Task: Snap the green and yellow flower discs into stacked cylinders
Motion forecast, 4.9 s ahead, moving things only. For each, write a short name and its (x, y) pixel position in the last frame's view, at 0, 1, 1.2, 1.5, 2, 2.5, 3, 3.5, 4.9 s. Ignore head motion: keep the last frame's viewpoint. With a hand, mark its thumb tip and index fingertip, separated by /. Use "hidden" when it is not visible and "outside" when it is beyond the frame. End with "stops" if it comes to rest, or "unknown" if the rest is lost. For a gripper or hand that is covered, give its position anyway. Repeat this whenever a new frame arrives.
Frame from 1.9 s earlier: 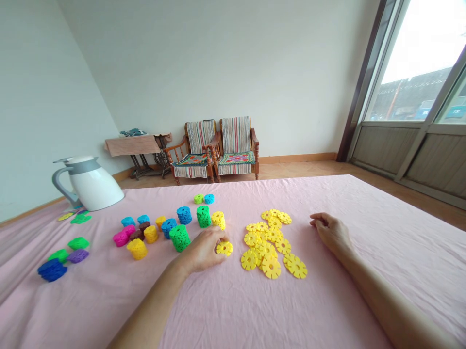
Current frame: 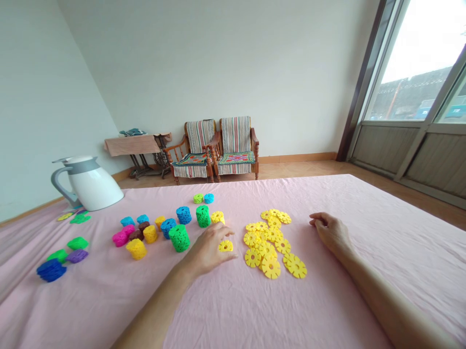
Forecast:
yellow flower disc: (253, 257) (225, 245) stops
left hand: (237, 257)/(238, 240) (223, 251)/(228, 240) (222, 253)/(229, 243) (221, 255)/(227, 239) (216, 253)/(227, 242) (219, 253)/(231, 237) (223, 254)/(244, 250) (225, 254)/(240, 251) (225, 252)/(230, 240)

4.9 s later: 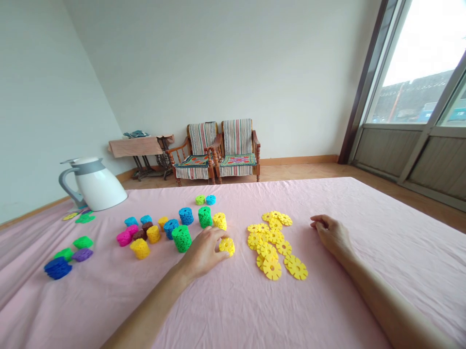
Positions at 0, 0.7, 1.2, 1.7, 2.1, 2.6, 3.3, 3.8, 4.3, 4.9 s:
yellow flower disc: (272, 269) (272, 269) (272, 269) (271, 271) (232, 240) (228, 246) (227, 245) (227, 245) hidden hidden
yellow flower disc: (269, 253) (269, 253) (269, 253) (269, 253) (269, 253) (269, 253) (269, 253) (271, 254) (231, 240) (229, 246)
left hand: (227, 252)/(231, 241) (258, 270)/(264, 254) (269, 277)/(280, 270) (263, 279)/(277, 268) (230, 250)/(237, 239) (226, 253)/(230, 244) (253, 260)/(262, 250) (272, 262)/(275, 253) (231, 248)/(234, 238) (228, 252)/(229, 246)

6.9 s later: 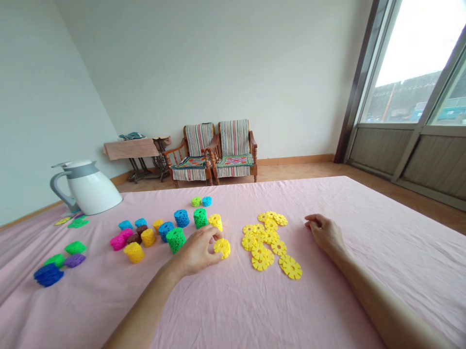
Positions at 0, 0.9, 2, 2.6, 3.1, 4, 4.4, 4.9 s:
yellow flower disc: (260, 262) (261, 262) (222, 246) stops
left hand: (220, 254)/(222, 242) (253, 257)/(272, 254) (221, 254)/(224, 241) (211, 255)/(213, 247) (202, 255)/(211, 257) stops
right hand: (313, 223)/(306, 219) (313, 223)/(305, 219) (313, 224)/(305, 219) (312, 223)/(305, 219) (261, 267)/(254, 277) (216, 282)/(229, 255) (214, 281)/(226, 252) (236, 279)/(232, 250)

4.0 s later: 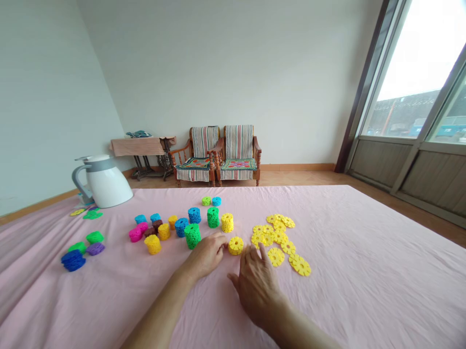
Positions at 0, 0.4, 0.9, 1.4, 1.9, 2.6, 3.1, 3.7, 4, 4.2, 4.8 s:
left hand: (220, 248)/(228, 252) (221, 248)/(230, 251) (221, 247)/(228, 252) (220, 249)/(229, 253) (219, 248)/(227, 253) (219, 248)/(225, 252) (220, 248)/(227, 253) (218, 246)/(226, 248) (235, 242)/(240, 243) (263, 261)/(269, 259) (276, 263)/(273, 253)
right hand: (232, 273)/(243, 250) (230, 273)/(240, 248) (251, 271)/(245, 245) (249, 279)/(243, 247) (251, 278)/(244, 247) (252, 276)/(242, 246) (253, 279)/(243, 247) (258, 266)/(248, 241) (308, 224)/(307, 214) (321, 225)/(319, 217) (321, 228)/(317, 220)

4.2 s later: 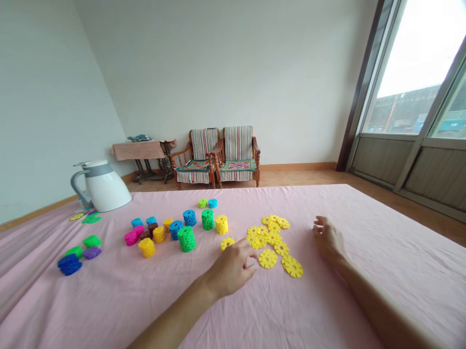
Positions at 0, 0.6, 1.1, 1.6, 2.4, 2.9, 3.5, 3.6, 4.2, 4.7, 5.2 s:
yellow flower disc: (268, 259) (268, 258) (227, 239) (227, 243) hidden hidden hidden hidden hidden hidden hidden
yellow flower disc: (253, 240) (253, 240) (253, 240) (253, 240) (254, 239) (228, 238) (229, 242) (230, 241) hidden hidden hidden
yellow flower disc: hidden hidden hidden hidden hidden (254, 243) (254, 243) (254, 243) (255, 241) (227, 236) (228, 241)
left hand: (253, 264)/(260, 262) (268, 266)/(265, 256) (226, 243)/(226, 234) (227, 250)/(228, 240) (254, 245)/(250, 242) (229, 242)/(231, 234) (232, 246)/(234, 235) (240, 245)/(241, 236) (254, 247)/(253, 244) (227, 241)/(232, 232) (224, 247)/(232, 236)

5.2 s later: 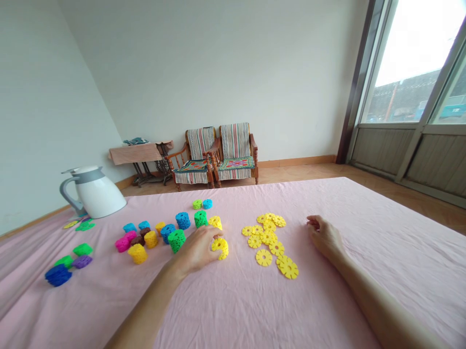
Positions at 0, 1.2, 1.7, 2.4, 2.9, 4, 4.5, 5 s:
yellow flower disc: (264, 257) (249, 245) (220, 244) stops
left hand: (216, 250)/(225, 238) (248, 252)/(250, 243) (218, 250)/(223, 241) (216, 258)/(231, 237) (217, 256)/(230, 245) (264, 290)/(267, 287) (260, 287)/(266, 285) (277, 245)/(269, 227)
right hand: (311, 226)/(307, 219) (311, 225)/(307, 219) (311, 226)/(307, 219) (311, 226)/(307, 219) (310, 225)/(307, 219) (301, 228)/(295, 225) (308, 232)/(299, 230) (318, 230)/(309, 230)

